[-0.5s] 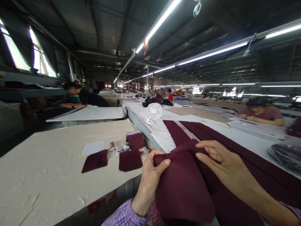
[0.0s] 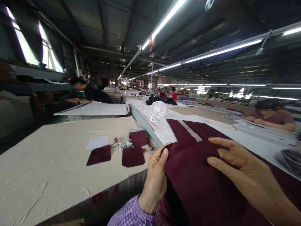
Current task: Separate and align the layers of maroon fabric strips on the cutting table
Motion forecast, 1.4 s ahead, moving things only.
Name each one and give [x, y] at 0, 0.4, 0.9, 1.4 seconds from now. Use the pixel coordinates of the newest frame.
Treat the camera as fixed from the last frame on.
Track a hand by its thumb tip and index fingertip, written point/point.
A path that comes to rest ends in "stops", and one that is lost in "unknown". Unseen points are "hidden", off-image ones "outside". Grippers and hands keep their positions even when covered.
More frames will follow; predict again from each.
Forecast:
maroon fabric pieces with rounded corners: [195, 179] [187, 167] [193, 176] [192, 178]
left hand: [170, 147]/[172, 143] [170, 149]/[175, 150] [166, 151]/[174, 151] [179, 161]/[177, 153]
right hand: [208, 156]/[206, 145] [200, 156]/[210, 167] [199, 156]/[211, 168] [197, 158]/[208, 167]

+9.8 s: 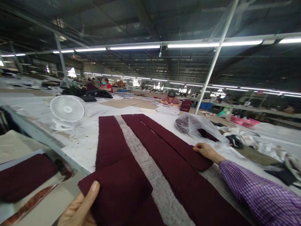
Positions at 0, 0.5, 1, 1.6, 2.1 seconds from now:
maroon fabric pieces with rounded corners: hidden hidden [119, 189] [140, 225] outside
right hand: [194, 148]/[195, 151] [195, 149]/[196, 151] [194, 150]/[189, 150] [169, 203]/[154, 184] [135, 192]/[155, 190]

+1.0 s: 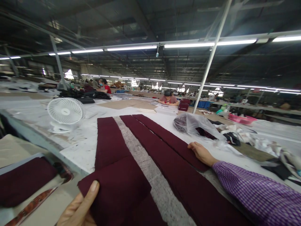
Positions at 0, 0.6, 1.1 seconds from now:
maroon fabric pieces with rounded corners: [118, 190] [137, 223] outside
left hand: [97, 179]/[95, 171] [111, 199]/[123, 183] [108, 201]/[114, 189]
right hand: [192, 148]/[188, 149] [165, 200]/[152, 183] [132, 190]/[152, 189]

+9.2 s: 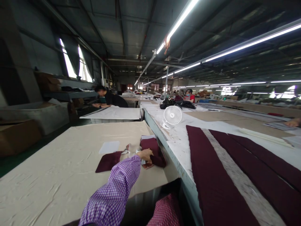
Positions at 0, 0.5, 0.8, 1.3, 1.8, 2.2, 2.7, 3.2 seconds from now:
stack of maroon fabric squares: [150, 148] [162, 151] [180, 155] hidden hidden hidden hidden hidden

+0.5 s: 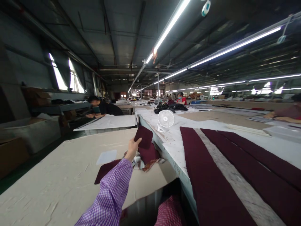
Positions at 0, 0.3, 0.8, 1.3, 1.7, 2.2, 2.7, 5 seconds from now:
stack of maroon fabric squares: [157, 152] [171, 152] outside outside outside outside hidden hidden

